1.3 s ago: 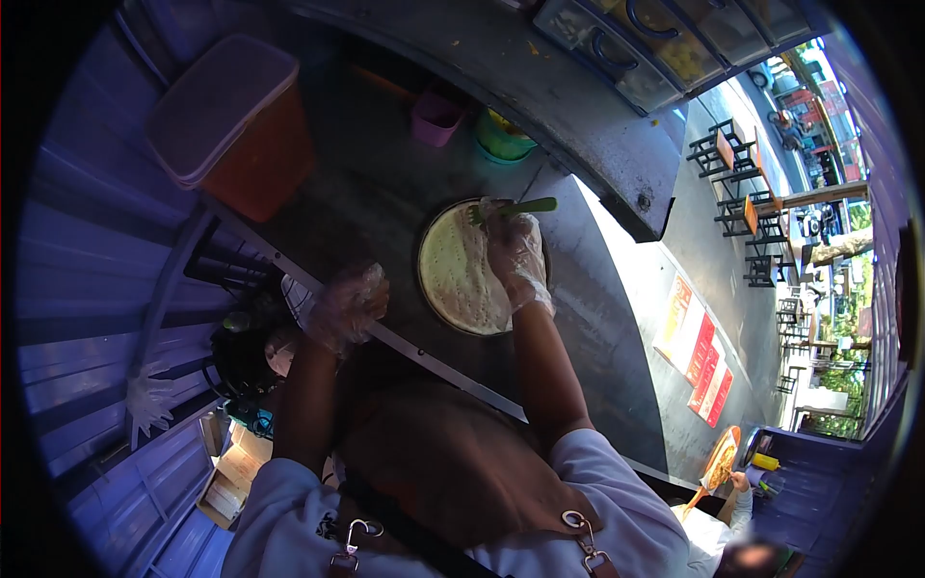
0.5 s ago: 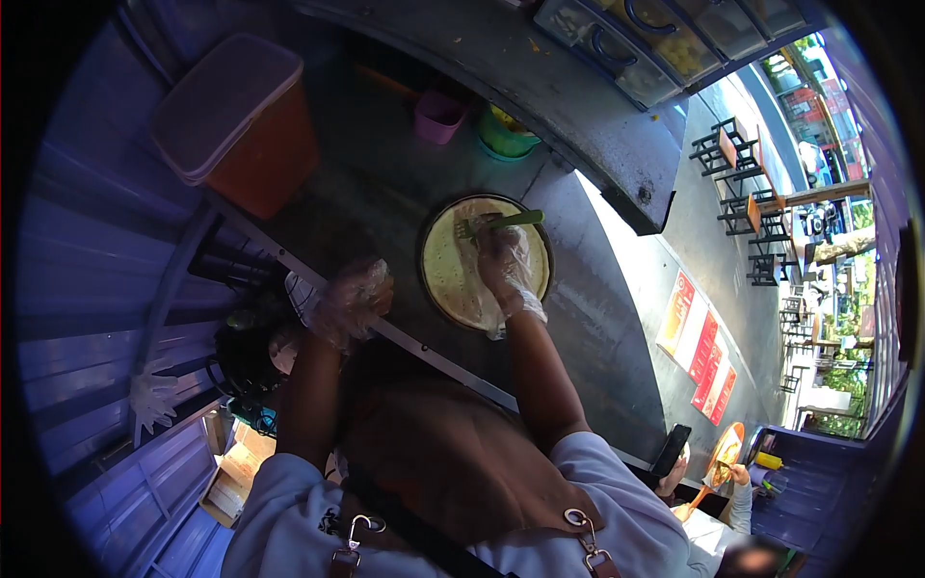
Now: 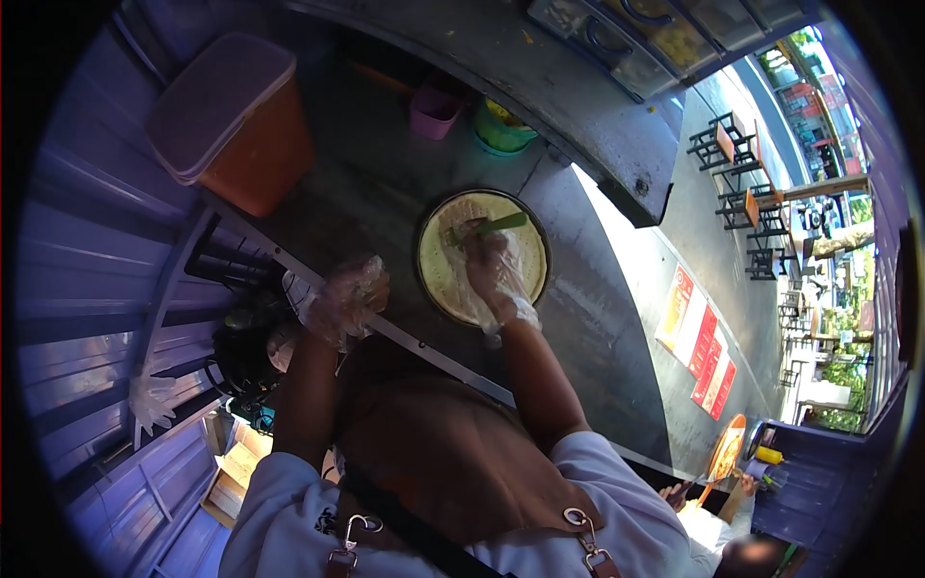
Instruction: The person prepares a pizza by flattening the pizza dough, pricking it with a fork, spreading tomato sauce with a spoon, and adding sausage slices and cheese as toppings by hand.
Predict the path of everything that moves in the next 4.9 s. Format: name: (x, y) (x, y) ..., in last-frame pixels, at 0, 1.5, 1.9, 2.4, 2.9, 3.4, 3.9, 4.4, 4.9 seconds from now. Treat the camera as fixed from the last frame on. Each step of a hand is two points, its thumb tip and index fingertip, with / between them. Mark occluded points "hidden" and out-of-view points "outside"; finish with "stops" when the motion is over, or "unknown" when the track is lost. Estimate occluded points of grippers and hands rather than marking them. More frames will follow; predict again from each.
green plastic fork: (487, 227) (506, 308) (519, 308) (534, 258) (550, 195) (557, 207) (563, 231) (574, 271) (555, 315)
right hand: (466, 235)/(472, 235) (480, 306)/(481, 296) (492, 305)/(493, 295) (512, 260)/(513, 248) (529, 198)/(531, 195) (537, 208)/(538, 210) (545, 236)/(541, 236) (555, 266)/(555, 261) (532, 304)/(531, 302)

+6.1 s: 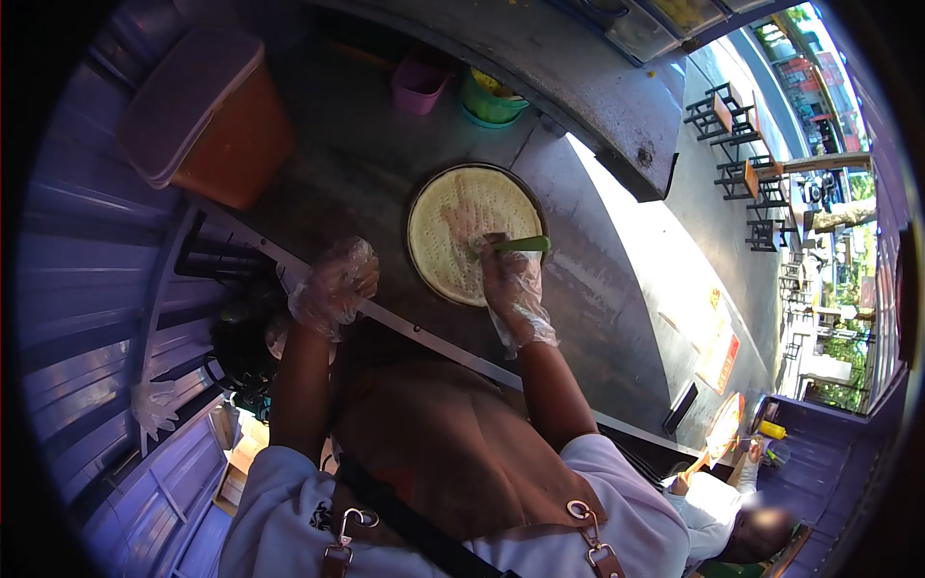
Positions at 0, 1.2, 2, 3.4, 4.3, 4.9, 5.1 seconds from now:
green plastic fork: (510, 246) (478, 179) (479, 221) (529, 255) (537, 171) hidden hidden
right hand: (483, 247)/(485, 242) (448, 187)/(455, 196) (451, 227)/(452, 228) (501, 251)/(504, 248) (503, 168)/(507, 179) (426, 21)/(432, 2) (362, 6)/outside

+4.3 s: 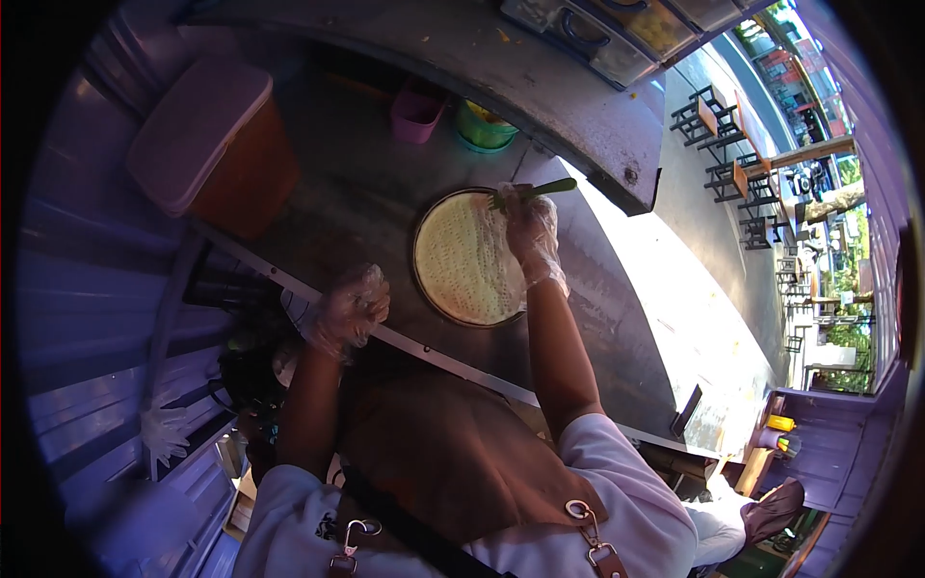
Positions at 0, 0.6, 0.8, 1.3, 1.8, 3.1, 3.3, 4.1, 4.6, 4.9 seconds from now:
round pizza pan with dough: (478, 257) (478, 257) (478, 257) (478, 257) (476, 266) (459, 258) (457, 257) (452, 263) (462, 250) (459, 253)
left hand: (367, 273)/(367, 285) (365, 275)/(363, 297) (363, 269)/(373, 289) (384, 282)/(403, 285) (409, 254)/(409, 246) (447, 337)/(455, 319) (438, 336)/(443, 318) (441, 346)/(448, 328) (423, 326)/(432, 310) (429, 329)/(433, 312)
right hand: (500, 191)/(504, 202) (421, 53)/(426, 34) (361, 40)/(369, 22) (551, 226)/(553, 231) (529, 314)/(523, 314) (484, 337)/(485, 316) stops

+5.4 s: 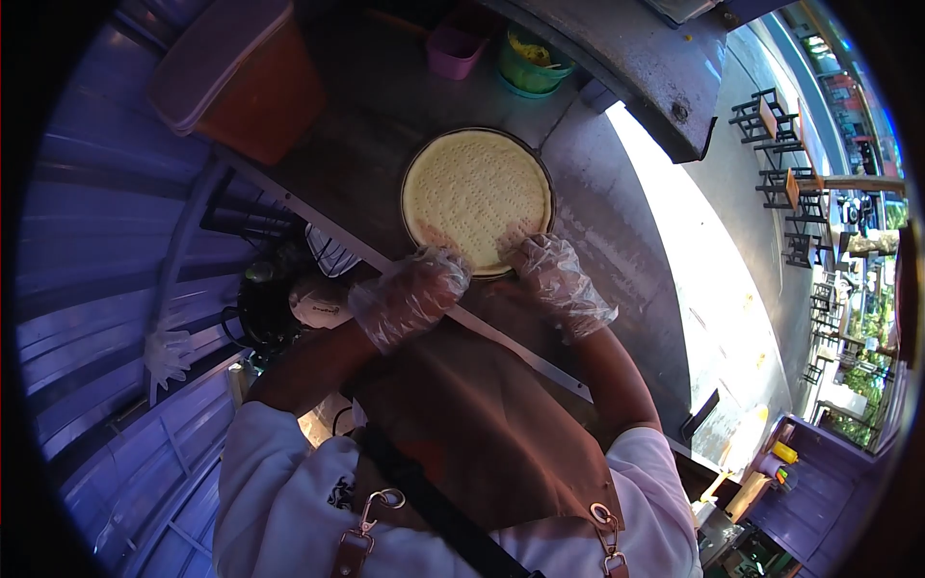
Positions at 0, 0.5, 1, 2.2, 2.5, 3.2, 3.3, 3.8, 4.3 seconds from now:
round pizza pan with dough: (477, 202) (498, 196) (498, 197) (497, 201) (483, 198) (467, 193) stops
left hand: (446, 284)/(448, 267) (464, 281)/(479, 259) (455, 266)/(465, 254) (472, 283)/(484, 267) (436, 256)/(444, 238) (446, 270)/(451, 257) (446, 273)/(453, 262) (459, 280)/(461, 257) (389, 226)/(389, 210)
right hand: (495, 289)/(511, 259) (503, 278)/(515, 260) (502, 286)/(520, 268) (583, 205)/(580, 207) (552, 243)/(548, 249) (471, 278)/(483, 258) (475, 280)/(487, 260) (500, 239)/(517, 218) (447, 234)/(455, 185)

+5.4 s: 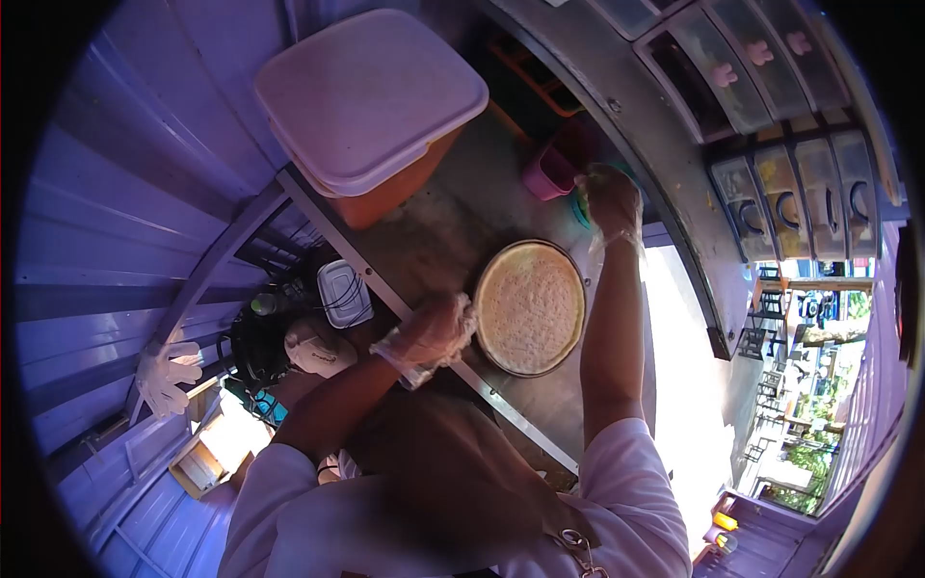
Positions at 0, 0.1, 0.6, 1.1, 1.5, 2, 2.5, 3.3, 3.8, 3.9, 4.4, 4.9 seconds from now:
round pizza pan with dough: (529, 308) (506, 297) (484, 294) stops
translucent sauce container lid: (370, 98) (370, 98) (371, 81) (358, 30) (258, 51) (286, 53) (300, 51) stops
metal sauce ladle: hidden hidden hidden (631, 227) (459, 75) (411, 105) (411, 82) (368, 108) (357, 109) (342, 89) (341, 81) (366, 84)
left hand: (478, 312)/(470, 322) (447, 281)/(440, 279) (388, 180)/(371, 151) (303, 132)/(306, 91) (214, 220)/(202, 202) (234, 203)/(221, 185) (242, 186)/(235, 159) (232, 175)/(216, 151) (233, 172)/(214, 147) (236, 170)/(217, 145) (240, 166)/(225, 156) (234, 165)/(224, 156)
right hand: (579, 177)/(600, 160) (579, 160)/(587, 142) (579, 147)/(595, 124) (646, 236)/(642, 224) (574, 103)/(552, 94) (523, 63)/(496, 77) (488, 85)/(473, 79) (389, 93)/(371, 91) (382, 92)/(375, 94) (376, 82)/(363, 86) (374, 78)/(351, 68) (374, 74)/(361, 69)

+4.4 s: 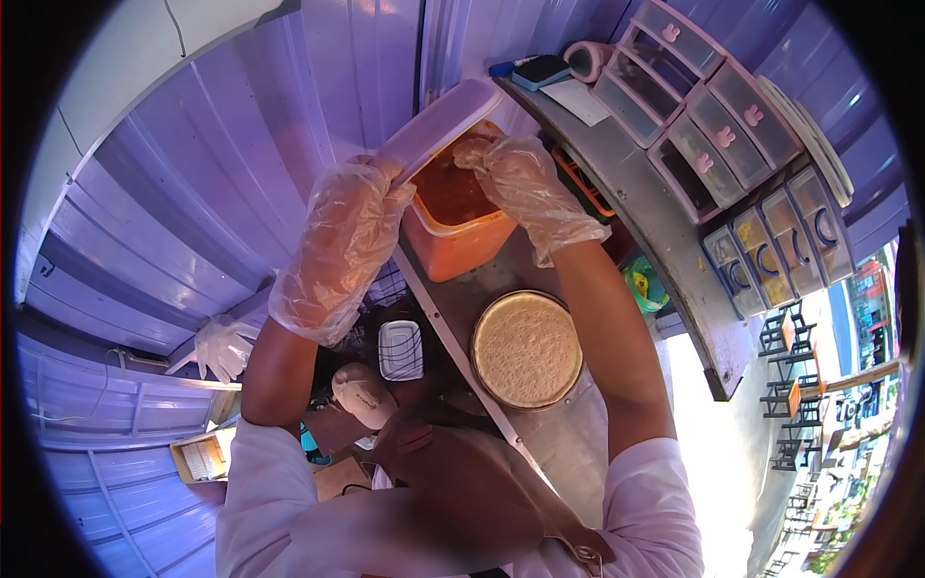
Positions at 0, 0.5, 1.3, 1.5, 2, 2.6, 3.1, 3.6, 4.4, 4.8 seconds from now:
translucent sauce container lid: (437, 130) (437, 132) (438, 132) (440, 130) (443, 130) (443, 138) (445, 133) (449, 133) (469, 153) (479, 181)
metal sauce ladle: (457, 162) (471, 167) (474, 175) (468, 153) (480, 168) (522, 186) (507, 194) (499, 184) (565, 247) (555, 355)
left hand: (410, 185)/(400, 177) (406, 183)/(398, 177) (408, 184)/(397, 180) (405, 187)/(397, 171) (408, 189)/(400, 168) (410, 196)/(406, 174) (408, 189)/(408, 173) (414, 184)/(416, 166) (439, 200)/(443, 182) (463, 232)/(468, 217)
right hand: (477, 164)/(463, 155) (477, 162)/(468, 157) (497, 136)/(489, 157) (514, 120)/(504, 130) (529, 145)/(515, 156) (554, 225)/(550, 206) (533, 175)/(530, 178) (572, 175)/(555, 176) (648, 280)/(631, 274) (590, 383)/(583, 378)

